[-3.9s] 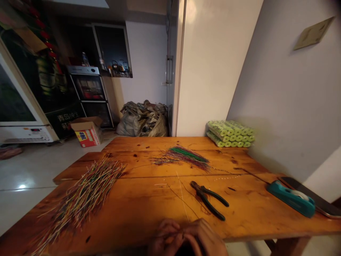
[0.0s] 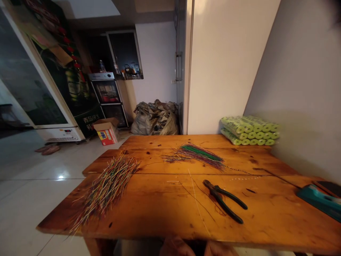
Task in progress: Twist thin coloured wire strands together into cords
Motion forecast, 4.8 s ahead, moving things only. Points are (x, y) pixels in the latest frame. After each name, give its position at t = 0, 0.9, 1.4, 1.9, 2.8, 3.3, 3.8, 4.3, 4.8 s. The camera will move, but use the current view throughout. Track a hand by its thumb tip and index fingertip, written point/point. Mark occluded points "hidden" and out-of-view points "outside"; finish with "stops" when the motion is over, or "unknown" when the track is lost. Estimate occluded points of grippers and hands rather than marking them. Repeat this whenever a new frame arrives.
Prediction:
small bundle of coloured wire strands: hidden (198, 252) outside (194, 240) (152, 218) (99, 174) hidden hidden hidden

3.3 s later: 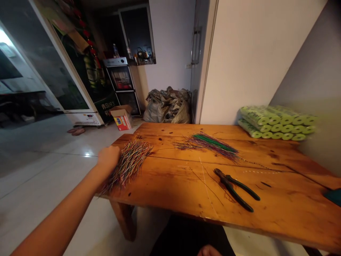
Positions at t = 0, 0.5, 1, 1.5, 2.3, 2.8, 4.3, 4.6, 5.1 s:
left hand: (123, 151)/(119, 157) (215, 212)/(210, 187) (210, 208)/(208, 189) (209, 207)/(209, 188) (209, 206)/(210, 188) (207, 206)/(209, 187) (209, 204)/(208, 186) stops

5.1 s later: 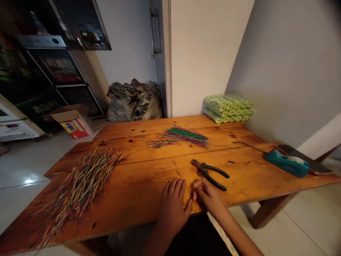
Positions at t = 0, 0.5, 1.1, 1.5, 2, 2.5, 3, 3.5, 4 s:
right hand: (196, 185)/(196, 189) (198, 180)/(200, 183) (197, 181)/(197, 185) (196, 184)/(194, 189) (198, 181)/(195, 184) (203, 184)/(202, 186) (215, 209)/(216, 211) (206, 209)/(205, 218) (213, 213)/(215, 221)

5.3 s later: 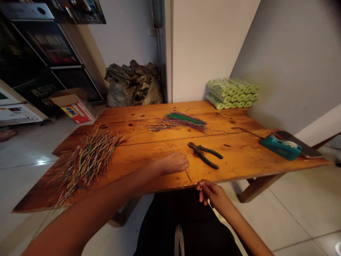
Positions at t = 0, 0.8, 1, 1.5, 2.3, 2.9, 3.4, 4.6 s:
bunch of long white and brown wire strands: (188, 174) (194, 172) (194, 171) (197, 173) (211, 186) (208, 186) (181, 182) (166, 200)
left hand: (185, 165)/(184, 167) (188, 165)/(186, 167) (187, 163)/(185, 166) (191, 165)/(189, 167) (202, 179)/(198, 181) (202, 182)/(206, 180) (172, 162)/(176, 178) (184, 189)/(175, 207)
right hand: (199, 182)/(198, 190) (201, 176)/(203, 182) (213, 180)/(212, 187) (207, 187)/(200, 191) (205, 184)/(200, 187) (207, 200)/(204, 214) (205, 181)/(194, 180) (179, 178)/(168, 184)

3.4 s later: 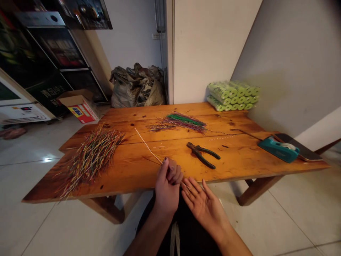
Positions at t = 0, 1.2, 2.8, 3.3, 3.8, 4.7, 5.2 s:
bunch of long white and brown wire strands: (168, 169) (170, 182) (169, 178) (170, 179) (167, 180) (134, 177) (128, 178)
left hand: (168, 159)/(171, 173) (178, 184)/(169, 202) (171, 182)/(177, 194) (171, 185)/(181, 192) (169, 183)/(176, 195) (134, 174)/(135, 175) (128, 174)/(128, 175)
right hand: (200, 179)/(190, 178) (174, 174)/(164, 179) (168, 168)/(166, 164) (171, 159)/(173, 161) (167, 172)/(160, 177) (159, 154)/(155, 152) (157, 152)/(155, 150)

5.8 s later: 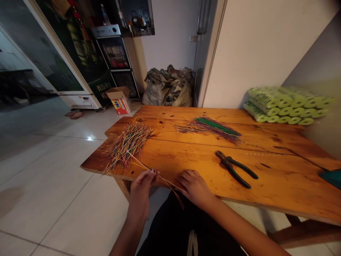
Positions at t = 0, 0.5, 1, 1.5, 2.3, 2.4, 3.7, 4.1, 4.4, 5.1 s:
bunch of long white and brown wire strands: (157, 175) (157, 177) (185, 189) (190, 195) (190, 198) (192, 200) (192, 210) (190, 214) (195, 222) (197, 226)
short white wire piece: hidden hidden (188, 186) (192, 207) (195, 195) (197, 197) hidden hidden hidden hidden
left hand: (156, 171)/(155, 172) (155, 172)/(154, 173) (185, 186)/(184, 191) (188, 191)/(189, 192) (193, 197)/(187, 201) (194, 197)/(191, 196) (197, 212)/(195, 214) (192, 210)/(191, 209) (194, 220)/(198, 225) (201, 226)/(203, 229)
right hand: (177, 186)/(174, 179) (181, 187)/(177, 189) (192, 181)/(194, 182) (194, 197)/(198, 192) (194, 202)/(199, 200) (196, 202)/(201, 202) (196, 209)/(199, 208) (193, 216)/(196, 212) (196, 219)/(196, 214) (201, 224)/(201, 214)

